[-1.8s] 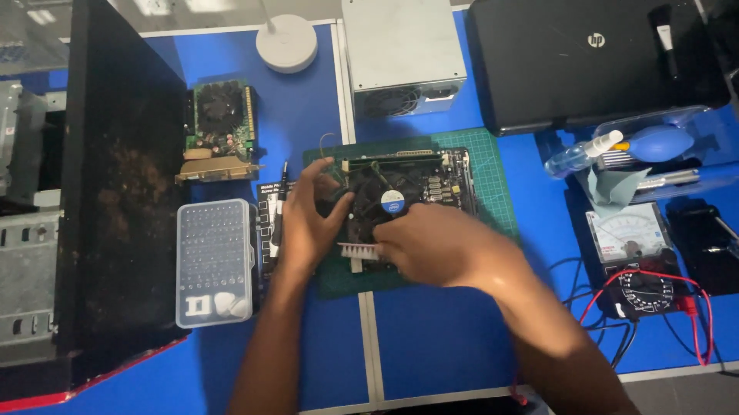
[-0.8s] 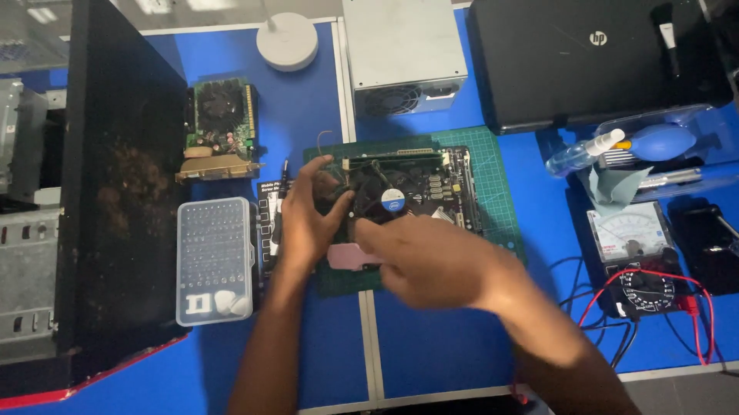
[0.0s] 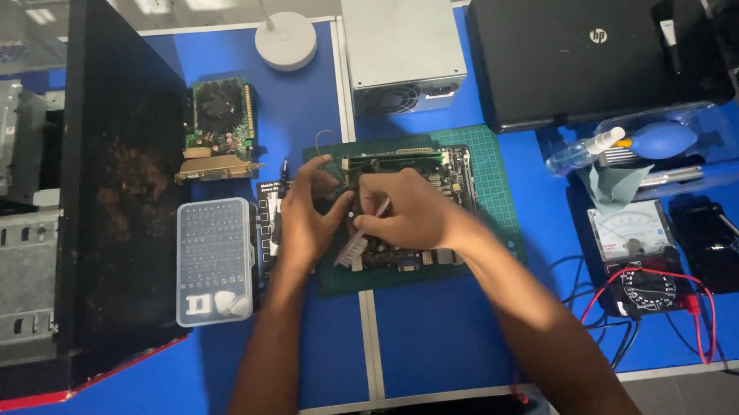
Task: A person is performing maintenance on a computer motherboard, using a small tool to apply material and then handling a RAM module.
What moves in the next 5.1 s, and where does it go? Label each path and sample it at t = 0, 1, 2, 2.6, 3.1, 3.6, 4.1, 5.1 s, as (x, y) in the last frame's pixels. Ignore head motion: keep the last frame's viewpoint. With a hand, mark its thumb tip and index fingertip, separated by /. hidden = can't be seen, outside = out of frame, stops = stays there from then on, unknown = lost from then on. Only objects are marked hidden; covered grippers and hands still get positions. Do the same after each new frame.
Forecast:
pink cleaning brush: (363, 231) (341, 229) (341, 248) (390, 249) (374, 237) (373, 241) (374, 247) (382, 223)
right hand: (356, 219)/(368, 221) (320, 242)/(335, 236) (312, 230)/(335, 232) (399, 233)/(388, 247) (371, 239)/(369, 237) (366, 235)/(369, 236) (364, 236)/(369, 237) (381, 204)/(368, 192)

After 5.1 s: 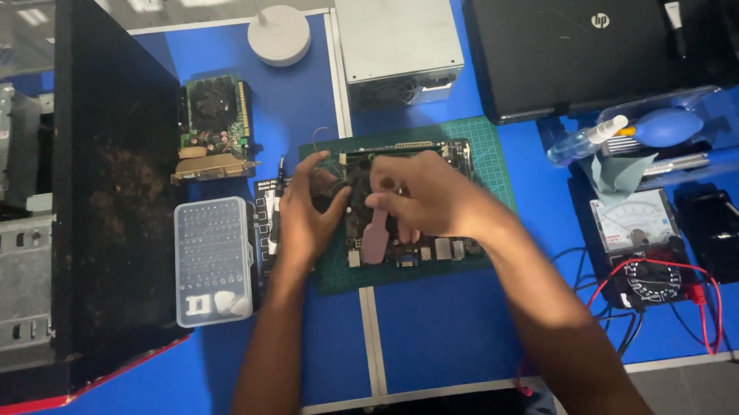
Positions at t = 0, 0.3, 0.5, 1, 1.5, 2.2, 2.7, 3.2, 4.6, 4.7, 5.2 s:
pink cleaning brush: (379, 220) (382, 221) (398, 225) (382, 216) (392, 222) (423, 232) (433, 236) (431, 239) (428, 234) (421, 239) (429, 236)
right hand: (377, 201)/(364, 188) (378, 201)/(370, 194) (399, 201)/(382, 184) (379, 199)/(368, 186) (394, 202)/(378, 174) (448, 207)/(444, 203) (463, 219)/(468, 231) (462, 217)/(467, 227) (455, 212)/(457, 214) (449, 220)/(448, 216) (445, 228)/(460, 223)

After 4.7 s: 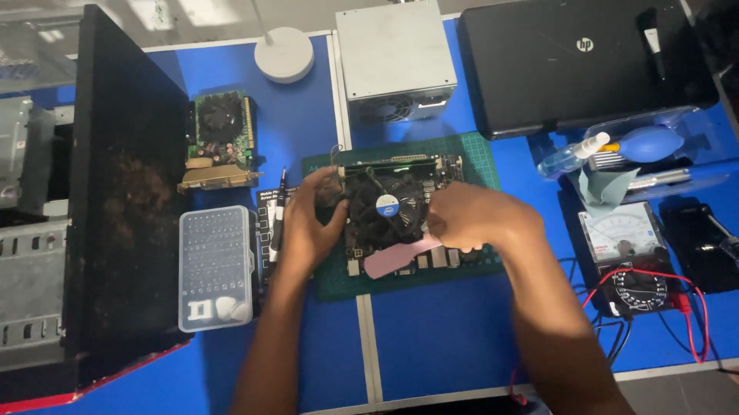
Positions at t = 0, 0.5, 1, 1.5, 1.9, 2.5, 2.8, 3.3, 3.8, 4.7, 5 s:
pink cleaning brush: (417, 248) (424, 244) (433, 241) (424, 245) (405, 255) (374, 232) (344, 234) (329, 264) (331, 258) (336, 273) (338, 272)
left hand: (342, 205)/(332, 168) (342, 205)/(332, 168) (343, 207)/(330, 168) (341, 206)/(330, 167) (339, 205)/(327, 166) (317, 190)/(313, 165) (318, 190)/(314, 164) (323, 192)/(317, 166) (328, 196)/(309, 164) (345, 198)/(326, 165) (340, 197)/(325, 164)
right hand: (443, 229)/(443, 226) (439, 236)/(453, 232) (451, 224)/(462, 216) (446, 226)/(455, 224) (421, 237)/(413, 239) (393, 222)/(403, 238) (366, 249)/(340, 236) (315, 316)/(334, 311) (318, 311)/(333, 296) (350, 321)/(329, 292) (339, 322)/(332, 297)

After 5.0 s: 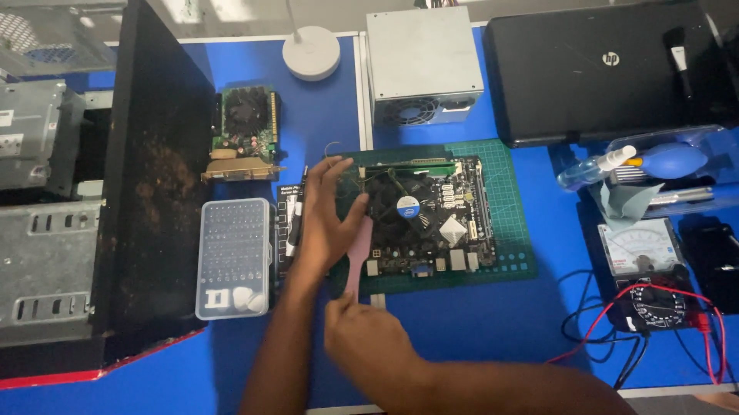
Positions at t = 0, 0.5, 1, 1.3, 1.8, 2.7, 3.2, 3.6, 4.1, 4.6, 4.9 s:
pink cleaning brush: (354, 270) (354, 280) (351, 269) (352, 257) (355, 250) (355, 255) (357, 252) (357, 235) (354, 255) (434, 143) (436, 168)
left hand: (363, 195)/(351, 162) (363, 199)/(349, 163) (358, 196)/(347, 165) (355, 195)/(346, 164) (353, 193)/(346, 165) (350, 191)/(345, 164) (351, 191)/(345, 164) (343, 184)/(343, 164) (346, 186)/(342, 165) (349, 190)/(336, 161) (372, 203)/(359, 162)
right hand: (354, 320)/(347, 294) (348, 337)/(342, 311) (355, 328)/(345, 299) (359, 305)/(350, 275) (361, 298)/(356, 271) (360, 303)/(357, 293) (366, 302)/(356, 303) (365, 280)/(360, 288) (369, 311)/(355, 297) (464, 143)/(452, 142) (464, 174)/(466, 171)

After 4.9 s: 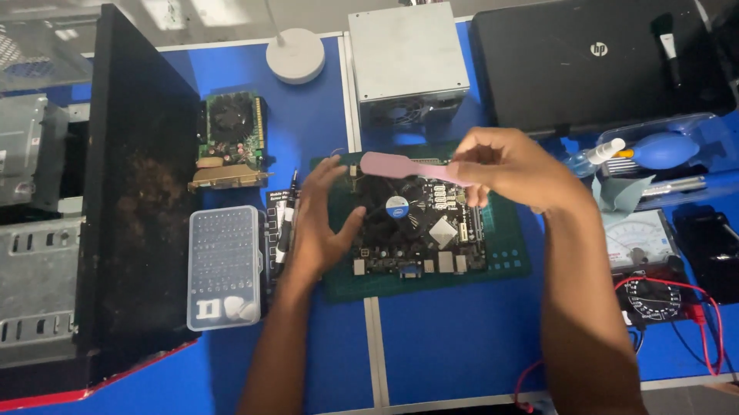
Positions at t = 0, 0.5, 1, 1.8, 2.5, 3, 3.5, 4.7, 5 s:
pink cleaning brush: (423, 169) (420, 177) (421, 172) (416, 178) (421, 168) (420, 191) (424, 188) (430, 199) (429, 214)
right hand: (451, 175)/(453, 171) (447, 166)/(425, 170) (424, 165)/(445, 186) (407, 171)/(421, 194) (410, 161)/(434, 182) (408, 184)/(439, 205) (414, 182)/(442, 202) (424, 191)/(432, 196) (418, 205)/(429, 213)

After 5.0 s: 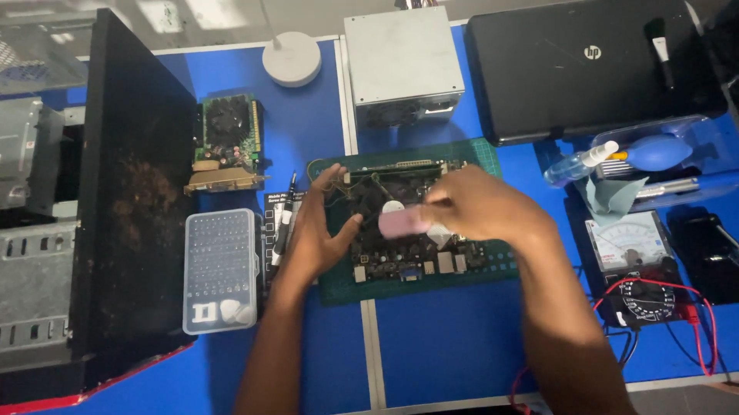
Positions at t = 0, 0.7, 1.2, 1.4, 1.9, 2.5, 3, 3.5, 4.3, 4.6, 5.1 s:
pink cleaning brush: (424, 217) (429, 198) (425, 197) (424, 187) (420, 198) (429, 188) (429, 196) (429, 207) (420, 202) (408, 199) (415, 187)
right hand: (413, 208)/(424, 215) (430, 192)/(435, 195) (424, 191)/(435, 194) (413, 181)/(433, 187) (415, 199)/(428, 197) (417, 188)/(443, 194) (424, 193)/(444, 200) (419, 209)/(444, 214) (416, 206)/(430, 204) (400, 197)/(425, 205) (412, 183)/(429, 193)

